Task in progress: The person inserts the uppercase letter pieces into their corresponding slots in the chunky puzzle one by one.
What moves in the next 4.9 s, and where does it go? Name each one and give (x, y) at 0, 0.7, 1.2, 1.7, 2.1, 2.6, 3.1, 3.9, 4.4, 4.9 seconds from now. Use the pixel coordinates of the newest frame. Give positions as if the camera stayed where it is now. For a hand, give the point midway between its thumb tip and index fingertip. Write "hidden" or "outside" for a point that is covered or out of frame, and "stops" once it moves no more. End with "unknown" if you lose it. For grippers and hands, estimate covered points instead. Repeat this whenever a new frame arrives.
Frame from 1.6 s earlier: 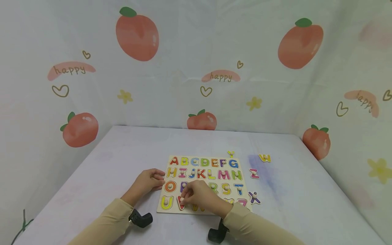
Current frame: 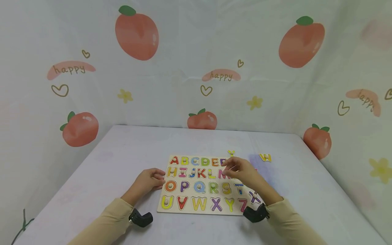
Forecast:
yellow-orange letter W puzzle piece: (265, 157) (265, 157) (265, 158) (265, 157) (265, 157) (246, 151) (213, 174) (197, 202) stops
right hand: (222, 170) (264, 148) (266, 153) (265, 159) (265, 158) (246, 153) (211, 177) (197, 206) stops

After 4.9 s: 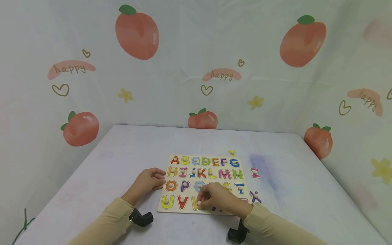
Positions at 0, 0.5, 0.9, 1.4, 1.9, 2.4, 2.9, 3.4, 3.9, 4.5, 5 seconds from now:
purple letter X puzzle piece: (255, 197) (255, 197) (255, 197) (255, 197) (255, 197) (251, 188) (227, 194) (216, 203) stops
right hand: (197, 208) (204, 196) (234, 179) (251, 194) (254, 200) (250, 191) (225, 197) (215, 207) (214, 208) (214, 205) (235, 175)

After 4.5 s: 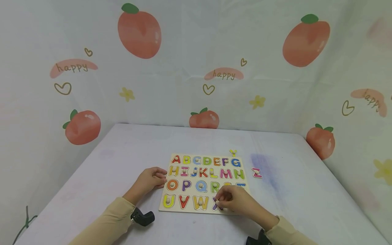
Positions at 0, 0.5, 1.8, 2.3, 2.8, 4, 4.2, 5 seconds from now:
yellow letter Y puzzle piece: (233, 152) (233, 152) (233, 152) (234, 152) (233, 147) (232, 204) stops
right hand: (215, 204) (237, 175) (234, 152) (233, 154) (231, 148) (231, 209) stops

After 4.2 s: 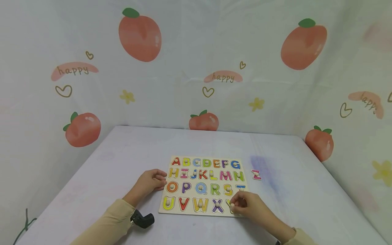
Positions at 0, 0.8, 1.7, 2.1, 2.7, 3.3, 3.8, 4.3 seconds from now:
pink letter Z puzzle piece: (257, 175) (257, 175) (257, 175) (256, 174) (257, 173) (258, 171) (256, 171) (250, 180)
right hand: (230, 210) (230, 210) (257, 174) (255, 175) (256, 177) (257, 175) (255, 175) (249, 184)

